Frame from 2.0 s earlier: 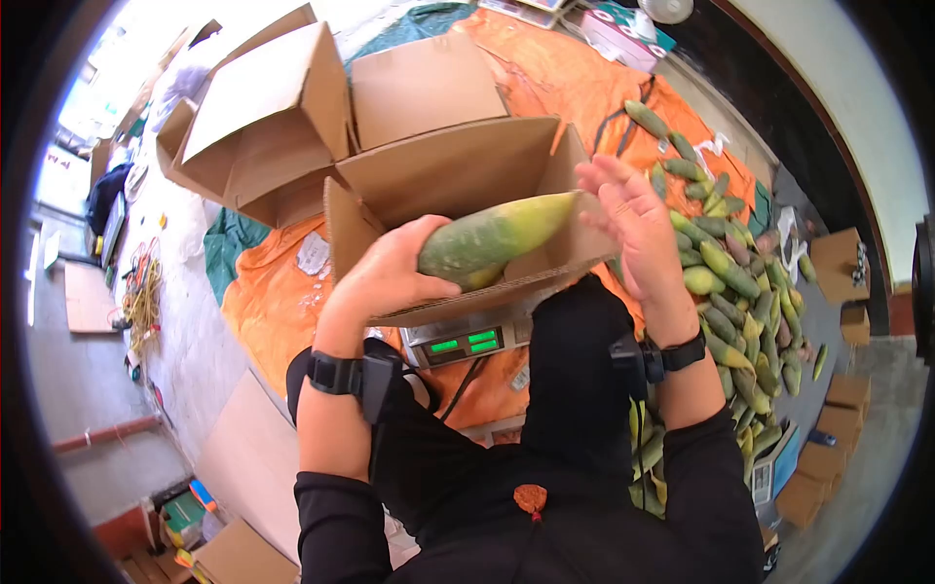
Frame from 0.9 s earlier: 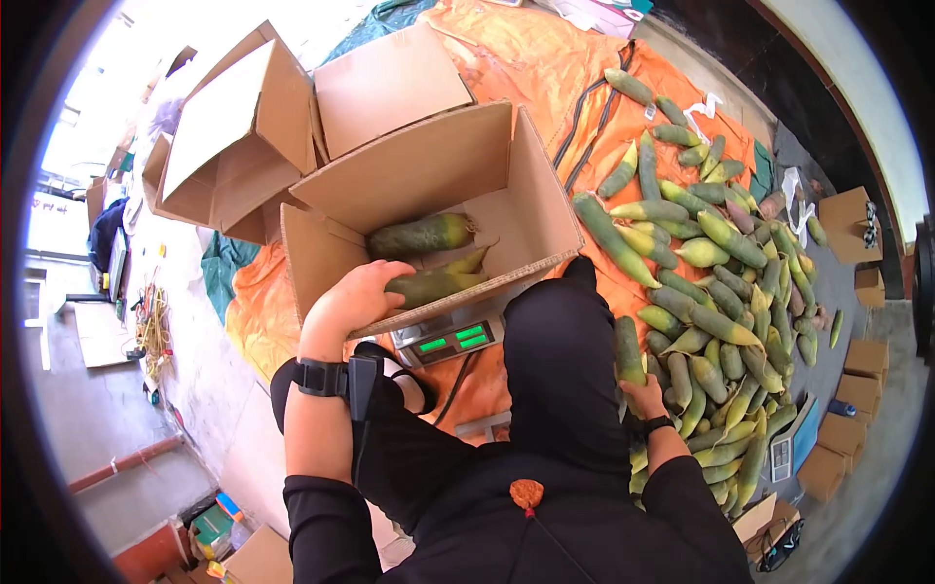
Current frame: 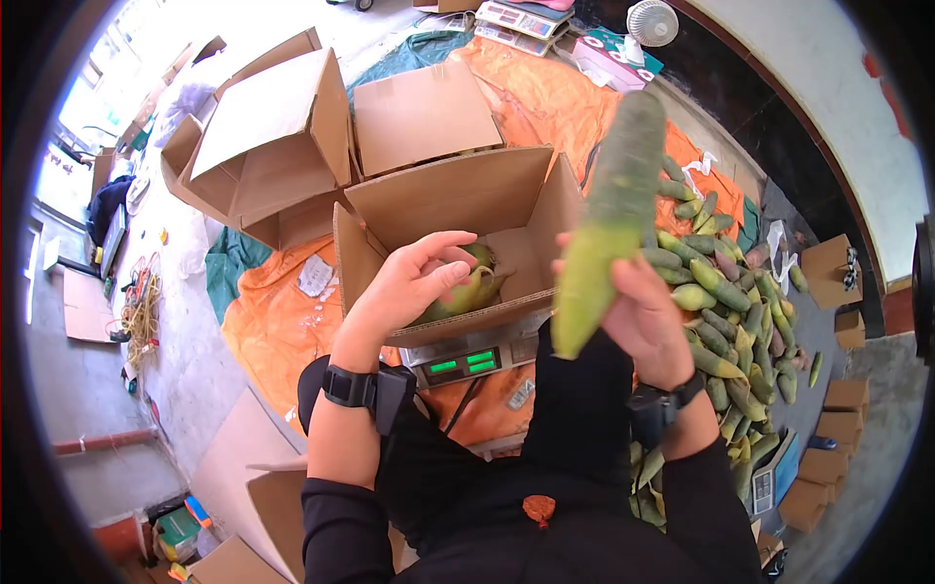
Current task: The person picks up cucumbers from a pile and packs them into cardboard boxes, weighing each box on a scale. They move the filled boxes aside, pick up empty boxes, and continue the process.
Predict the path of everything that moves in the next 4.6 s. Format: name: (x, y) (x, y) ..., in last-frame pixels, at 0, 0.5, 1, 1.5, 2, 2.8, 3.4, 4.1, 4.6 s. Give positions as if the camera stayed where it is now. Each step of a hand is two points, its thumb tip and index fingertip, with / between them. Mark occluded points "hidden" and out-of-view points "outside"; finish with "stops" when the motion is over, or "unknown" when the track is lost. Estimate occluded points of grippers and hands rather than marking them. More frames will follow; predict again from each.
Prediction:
long green-yellow cucumber: (614, 219) (449, 229) (457, 261) (474, 258) (463, 276) stops
curved green-yellow cucumber: hidden hidden hidden (612, 424) (613, 413) (698, 286) (456, 230) (482, 257) (464, 238)
left hand: (462, 272)/(471, 239) (426, 268)/(423, 222) (445, 283)/(444, 252) (435, 275)/(440, 249) (429, 271)/(435, 244) (429, 268)/(433, 238) (352, 217)/(375, 199) (469, 277)/(465, 244) (438, 261)/(439, 232)
right hand: (619, 257)/(585, 227) (453, 282)/(444, 266) (669, 309)/(662, 304) (636, 403)/(636, 404) (599, 432)/(620, 428) (689, 317)/(711, 291) (510, 238)/(501, 184) (649, 263)/(651, 246) (649, 393)/(658, 388)

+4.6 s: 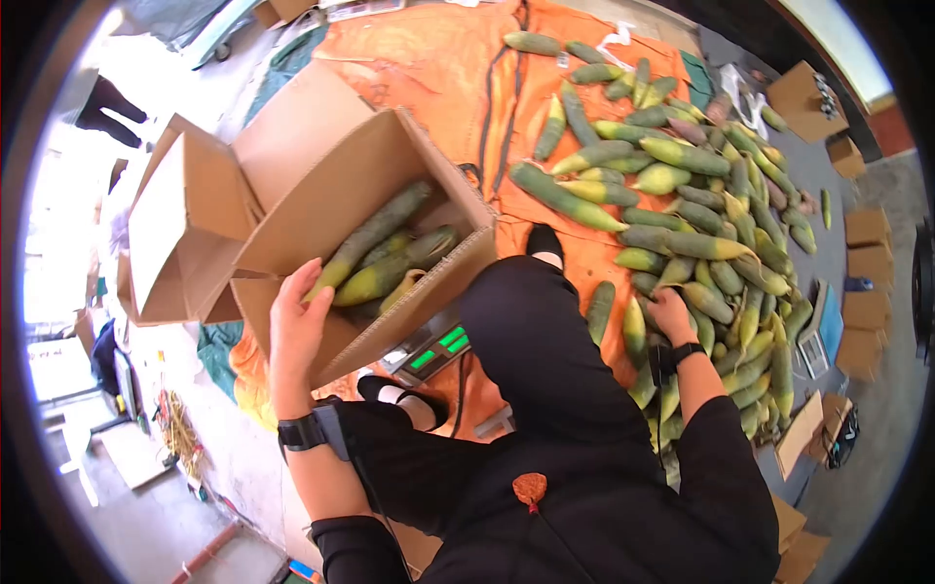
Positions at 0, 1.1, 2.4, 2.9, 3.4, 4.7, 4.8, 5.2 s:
thick green-yellow cucumber: (600, 311) hidden (354, 221) (390, 269) (371, 266) stops
plump green-yellow cucumber: hidden hidden hidden hidden hidden (663, 145) (595, 108) (342, 233)
left hand: (326, 291)/(317, 261) (326, 299)/(319, 274) (332, 318)/(311, 269) (352, 322)/(339, 285) (309, 297)/(300, 269) (298, 301)/(286, 270) (298, 303)/(278, 264) (323, 327)/(304, 272)
right hand: (647, 305)/(655, 294) (576, 301)/(579, 302) (344, 231)/(351, 185) (627, 219)/(633, 203) (700, 336)/(701, 336) (629, 185)/(660, 124) (536, 173)/(562, 88) (303, 266)/(317, 207)

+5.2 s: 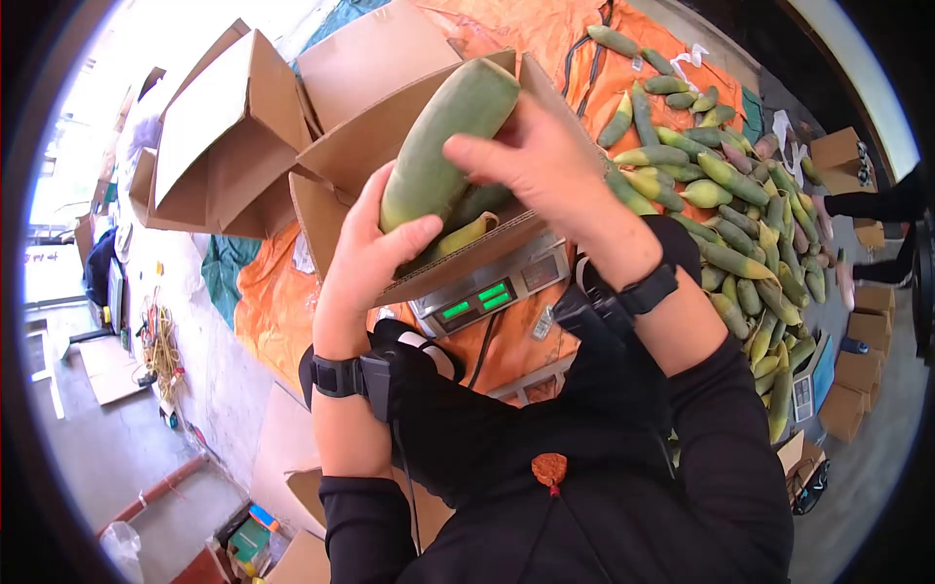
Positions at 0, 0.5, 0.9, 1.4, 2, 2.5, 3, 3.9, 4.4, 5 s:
plump green-yellow cucumber: (449, 146) (480, 207) (495, 198) stops
short green cucumber: hidden hidden hidden (720, 309) (717, 277) (533, 133) (426, 194) (378, 198) stops
short green cucumber: hidden hidden hidden hidden hidden hidden hidden (679, 316) (700, 253) (534, 123)
left hand: (439, 220)/(416, 165) (430, 224)/(430, 183) (386, 205)/(381, 174) (383, 197)/(379, 173) (390, 194)/(388, 165) (457, 228)/(418, 132) (417, 230)/(405, 188) (367, 209)/(360, 185) (363, 204)/(359, 186) (353, 215)/(350, 198)
right hand: (459, 141)/(471, 97) (560, 117)/(564, 93) (723, 203)/(728, 193) (725, 327)/(743, 305) (713, 296)/(727, 281) (588, 175)/(577, 106) (682, 181)/(682, 156) (675, 341)/(677, 325) (718, 266)/(714, 254) (634, 144)/(613, 129)

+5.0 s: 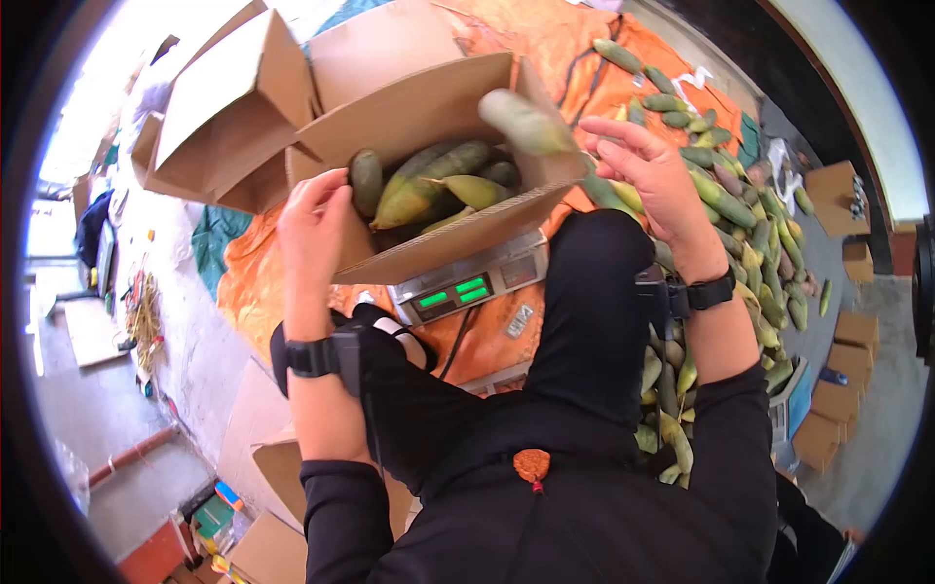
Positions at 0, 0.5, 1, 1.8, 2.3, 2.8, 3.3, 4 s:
short green cucumber: (526, 124) (510, 159) stops
long green-yellow cucumber: hidden hidden (690, 350) (687, 335) (718, 247) (463, 168) (442, 207) (437, 219)
left hand: (342, 189)/(341, 173) (340, 188)/(341, 172) (337, 186)/(337, 175) (343, 179)/(344, 167) (347, 181)/(345, 159) (395, 218)/(374, 143) (392, 206)/(382, 165) (321, 179)/(315, 159)
right hand: (611, 143)/(593, 129) (723, 285)/(720, 278) (699, 362)/(712, 356) (682, 349)/(693, 348) (726, 290)/(734, 272) (497, 202)/(483, 145) (670, 175)/(666, 157) (685, 318)/(685, 311)

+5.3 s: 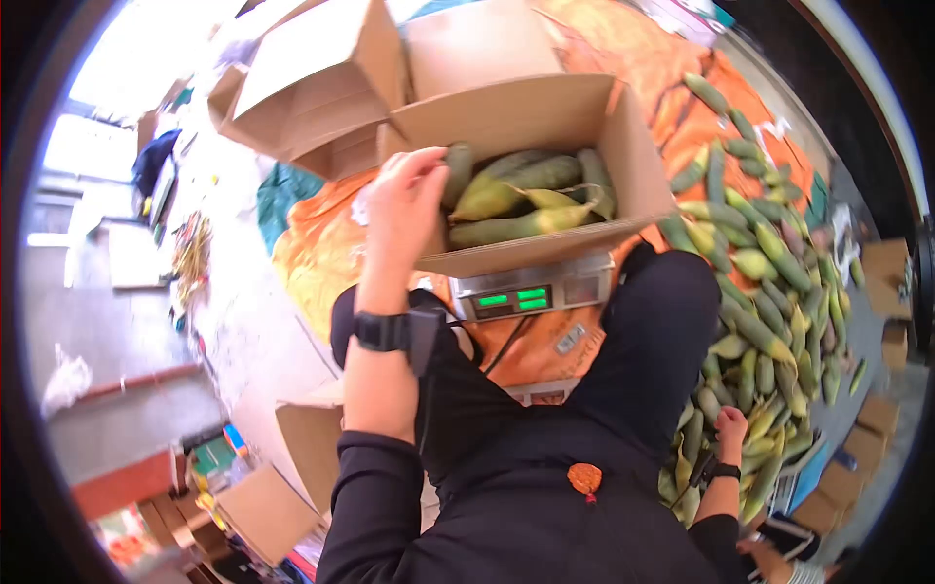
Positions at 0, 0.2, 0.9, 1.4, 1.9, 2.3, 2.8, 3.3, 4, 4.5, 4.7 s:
empty cardboard box: (310, 445) (310, 445) (310, 445) (310, 445) (306, 446) (162, 261) (243, 25) (263, 29) (264, 69) stops
left hand: (441, 170)/(440, 153) (429, 170)/(431, 151) (300, 267)/(289, 248) (383, 474)/(357, 460) (334, 474)/(331, 467) (165, 348)/(166, 328) (182, 62)/(190, 56) (244, 19)/(236, 15) (396, 498)/(312, 493) (389, 515)/(327, 509) (327, 517)/(274, 505)
right hand: (723, 411)/(723, 407) (736, 370)/(737, 363) (676, 204)/(667, 184) (572, 225)/(565, 208) stops

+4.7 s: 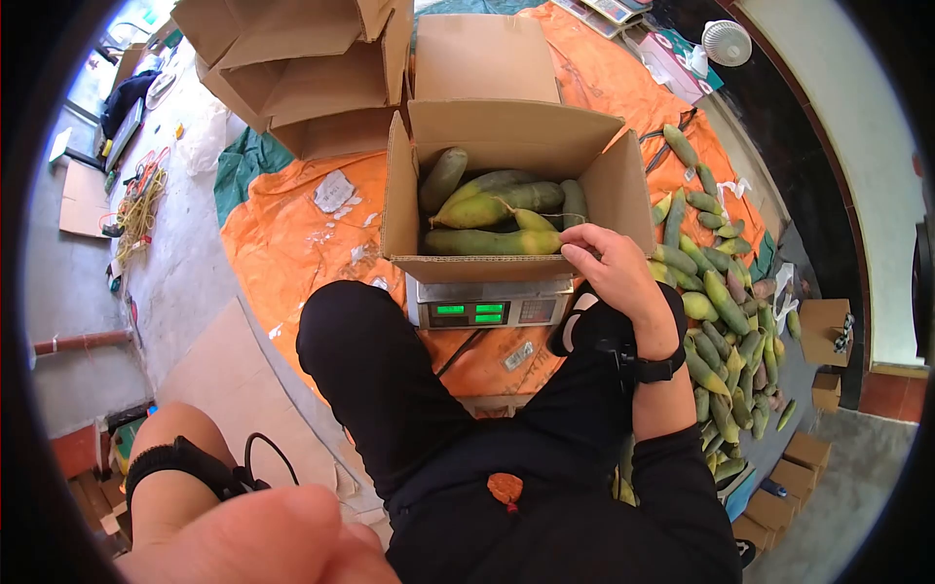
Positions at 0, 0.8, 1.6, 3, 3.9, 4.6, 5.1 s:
open cardboard box: (511, 193) (511, 193) (511, 193) (232, 411) (316, 494) (299, 456) hidden
empty cardboard box: (295, 26) (295, 26) (295, 26) (295, 26) (295, 26) (295, 26) outside
left hand: (445, 553)/(398, 560) (451, 502)/(417, 492) (399, 195)/(356, 184) (188, 452)/(187, 460) (255, 522)/(253, 526) (158, 84)/(189, 76) outside
right hand: (571, 249)/(570, 239) (569, 247)/(567, 236) (669, 181)/(668, 178) (294, 360)/(313, 355) (271, 398)/(284, 392) (556, 245)/(558, 250) (553, 245)/(554, 242)

